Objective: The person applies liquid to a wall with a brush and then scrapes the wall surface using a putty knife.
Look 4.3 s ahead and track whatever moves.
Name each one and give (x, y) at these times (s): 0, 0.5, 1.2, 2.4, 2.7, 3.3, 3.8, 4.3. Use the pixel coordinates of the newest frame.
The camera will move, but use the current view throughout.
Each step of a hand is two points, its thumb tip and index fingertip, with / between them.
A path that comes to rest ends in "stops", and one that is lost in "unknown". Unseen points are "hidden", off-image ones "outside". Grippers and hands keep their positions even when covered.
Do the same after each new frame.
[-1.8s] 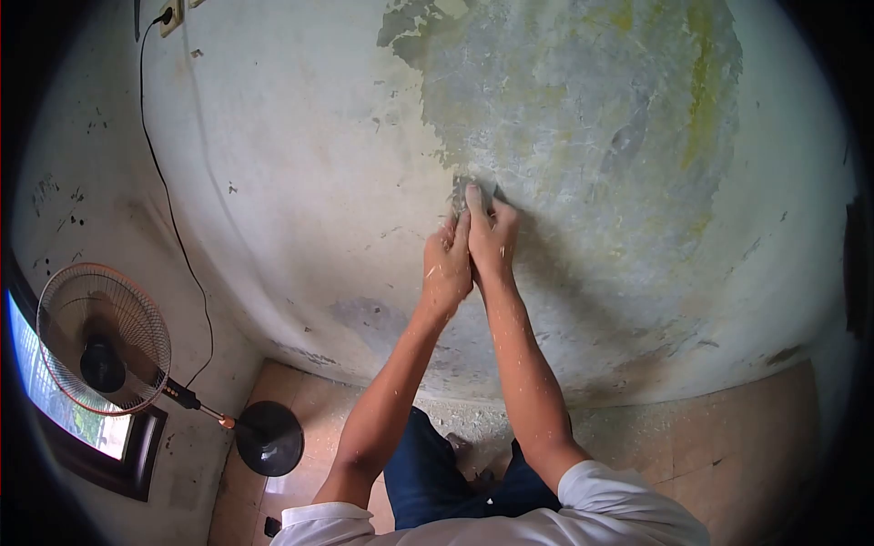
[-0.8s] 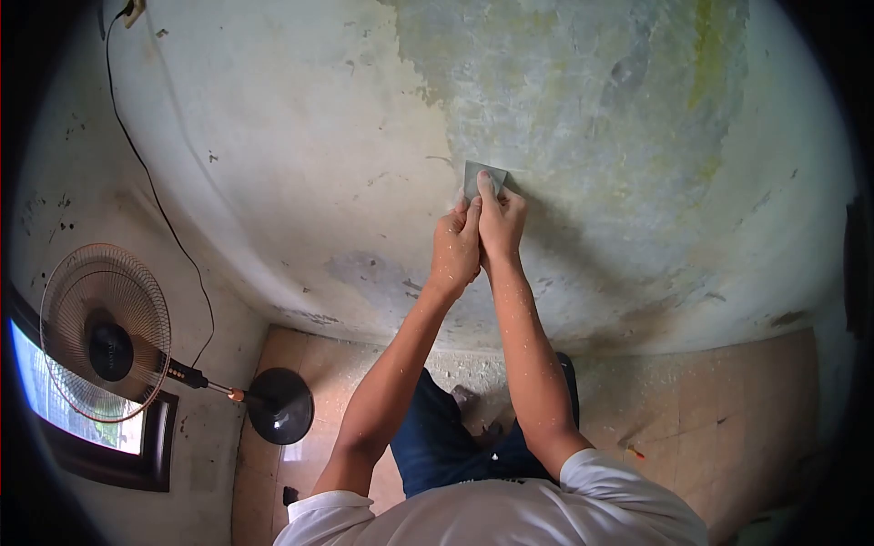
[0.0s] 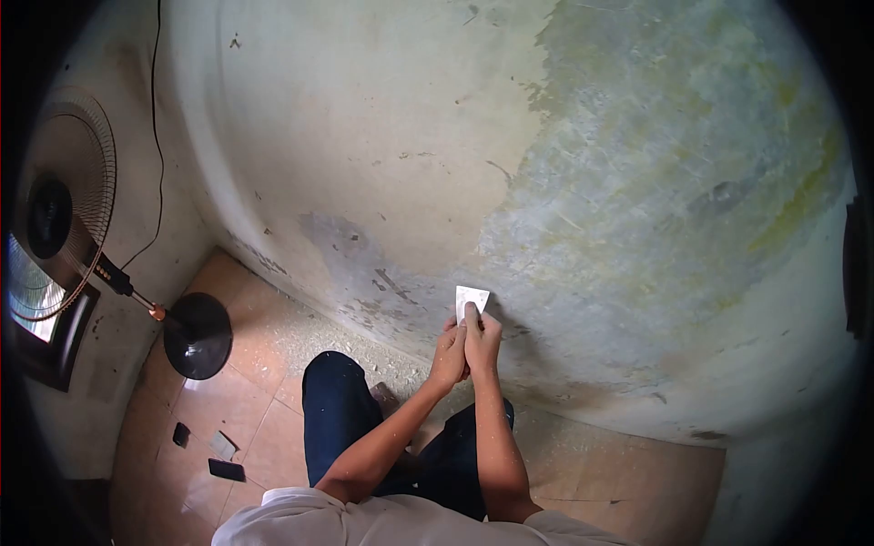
metal putty knife: (468, 308) (474, 288) (466, 271) (473, 226) (475, 233) (494, 194) (508, 180) (507, 176)
left hand: (462, 323)/(474, 345) (468, 298)/(479, 322) (462, 284)/(467, 317) (465, 244)/(467, 279) (472, 244)/(468, 280) (480, 212)/(484, 230) (502, 190)/(506, 212) (507, 177)/(507, 201)
right hand: (470, 305)/(455, 314) (476, 278)/(463, 294) (472, 261)/(454, 277) (478, 219)/(457, 244) (484, 221)/(459, 246) (507, 182)/(481, 211) (521, 163)/(491, 194) (516, 154)/(488, 186)

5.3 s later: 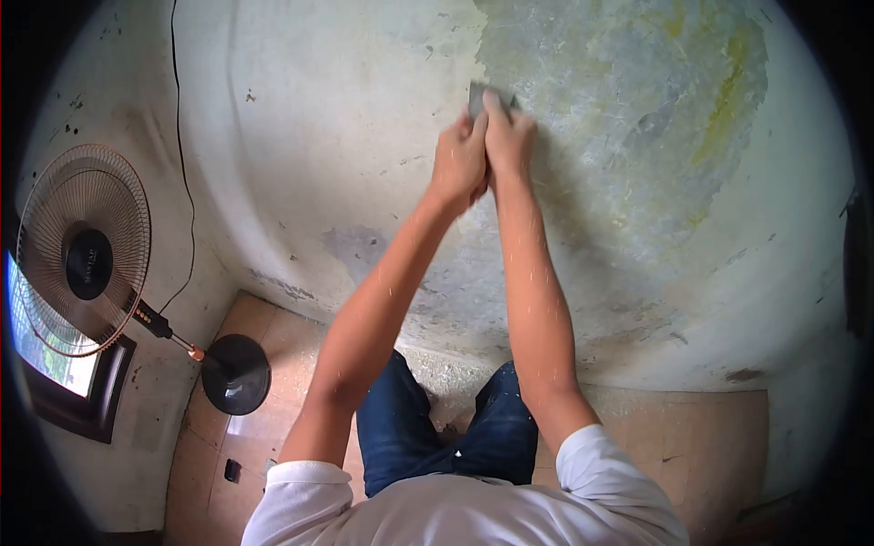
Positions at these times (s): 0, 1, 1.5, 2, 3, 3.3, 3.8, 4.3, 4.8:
metal putty knife: (485, 105) (479, 57) outside outside outside outside outside outside (549, 34)
left hand: (484, 120)/(488, 130) (479, 53)/(486, 93) (458, 4)/(465, 43) outside outside/(498, 8) outside/(515, 13) outside outside outside
right hand: (486, 100)/(483, 125) (480, 42)/(465, 65) (462, 1)/(461, 22) outside outside outside outside outside outside

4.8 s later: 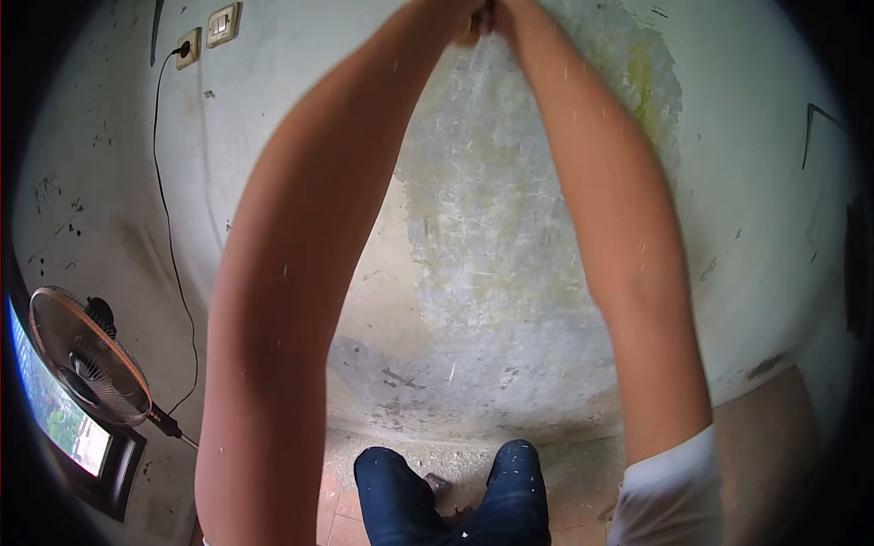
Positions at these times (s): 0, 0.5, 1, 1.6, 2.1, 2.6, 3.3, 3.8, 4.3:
metal putty knife: (452, 140) (454, 239) (448, 382) (443, 458) (441, 435) (410, 376) (413, 371) (417, 354) (420, 356)
left hand: outside/(483, 9) (459, 256)/(464, 278) (441, 468)/(442, 468) (448, 462)/(444, 466) (442, 440)/(438, 443) (408, 384)/(414, 401) (409, 374)/(416, 388) (411, 366)/(417, 379) (415, 361)/(421, 376)
right hand: outside (459, 231)/(466, 232) (454, 461)/(457, 459) (448, 464)/(446, 466) (446, 438)/(443, 440) (413, 374)/(405, 384) (417, 366)/(409, 378) (419, 354)/(409, 362) (424, 349)/(414, 358)

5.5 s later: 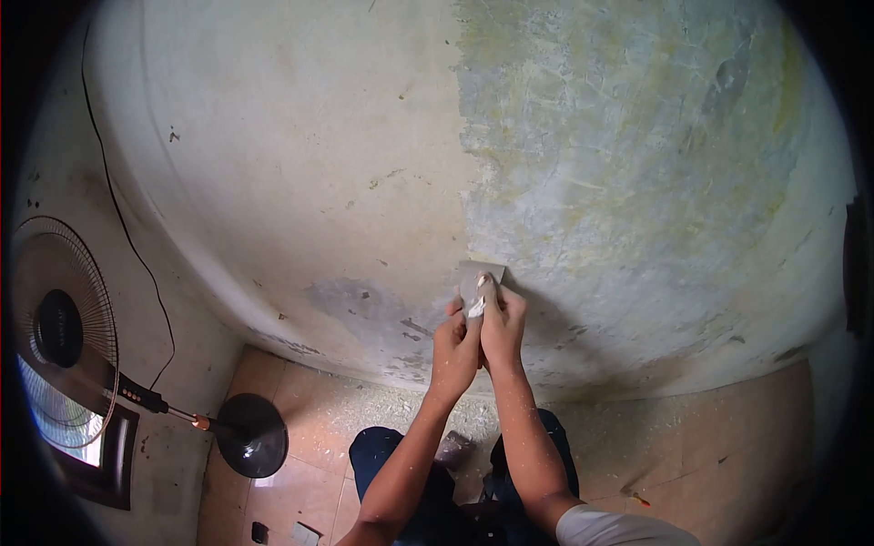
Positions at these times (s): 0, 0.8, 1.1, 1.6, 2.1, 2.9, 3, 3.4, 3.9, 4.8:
metal putty knife: (477, 285) (431, 329) (424, 331) (429, 324) (428, 325) (437, 316) (436, 307) (441, 297) (448, 287) (464, 275)
left hand: (476, 315)/(483, 338) (426, 346)/(431, 376) (421, 346)/(433, 367) (428, 338)/(441, 357) (426, 337)/(438, 353) (432, 326)/(442, 337) (431, 320)/(440, 328) (438, 321)/(445, 328) (442, 309)/(446, 326) (458, 289)/(473, 301)
right hand: (488, 281)/(465, 295) (438, 330)/(430, 338) (426, 325)/(411, 339) (432, 315)/(429, 342) (432, 311)/(423, 338) (441, 311)/(429, 335) (440, 301)/(427, 326) (447, 296)/(433, 324) (455, 283)/(441, 313) (466, 258)/(451, 292)

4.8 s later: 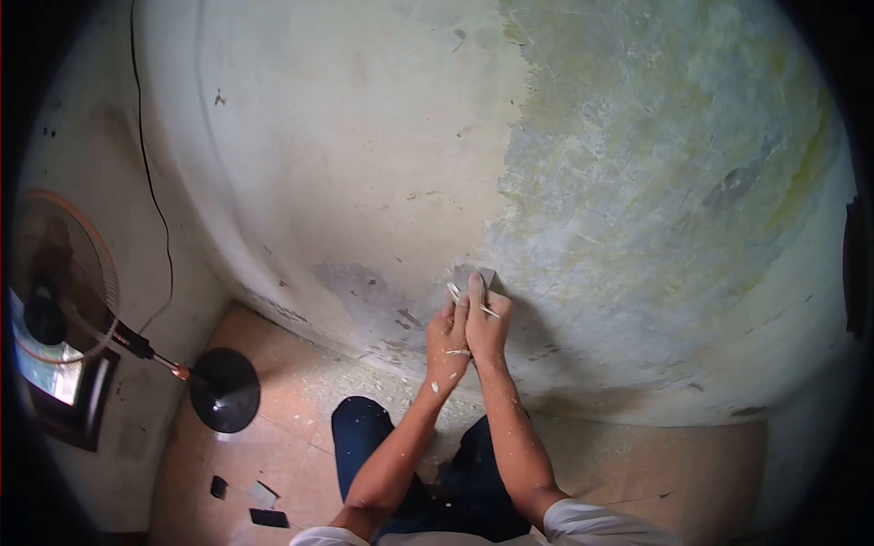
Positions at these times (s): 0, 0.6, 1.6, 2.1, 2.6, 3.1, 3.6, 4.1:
metal putty knife: (470, 287) (466, 274) (475, 233) (493, 224) (486, 242) (499, 158) (510, 128) (517, 20)
left hand: (462, 297)/(472, 309) (458, 288)/(467, 310) (467, 258)/(468, 282) (480, 249)/(478, 260) (474, 246)/(481, 251) (489, 183)/(494, 224) (504, 140)/(513, 167) (513, 24)/(537, 66)
right hand: (476, 274)/(456, 299) (473, 266)/(452, 289) (486, 226)/(463, 262) (509, 222)/(478, 255) (497, 214)/(475, 249) (506, 142)/(468, 185) (521, 97)/(498, 135) (522, 1)/(490, 41)

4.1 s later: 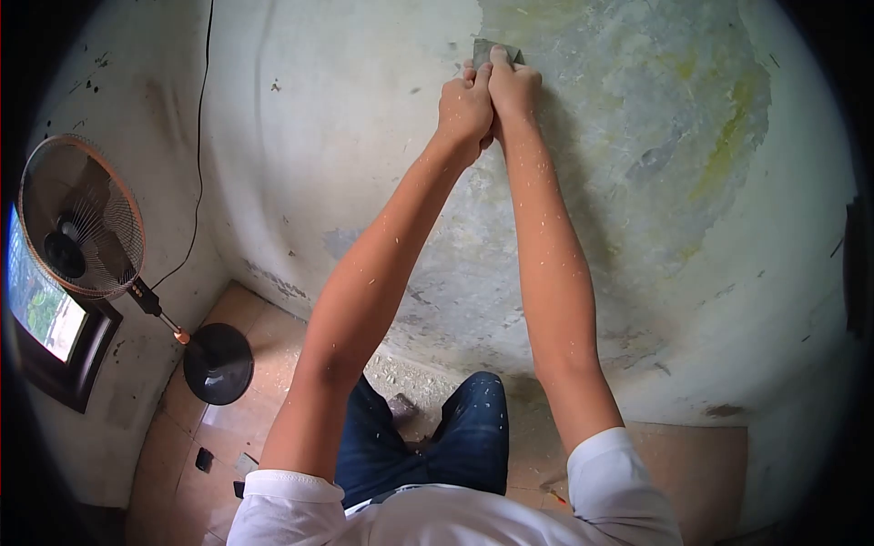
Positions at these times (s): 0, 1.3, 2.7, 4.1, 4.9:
metal putty knife: (492, 60) hidden (241, 444) (485, 413) (409, 280)
left hand: (488, 65)/(500, 87) (293, 452)/(283, 439) (269, 445)/(253, 430) (481, 433)/(472, 417) (408, 288)/(421, 303)
right hand: (496, 48)/(476, 71) (435, 361)/(433, 355) (556, 382)/(560, 377) (493, 412)/(484, 414) (412, 275)/(404, 284)

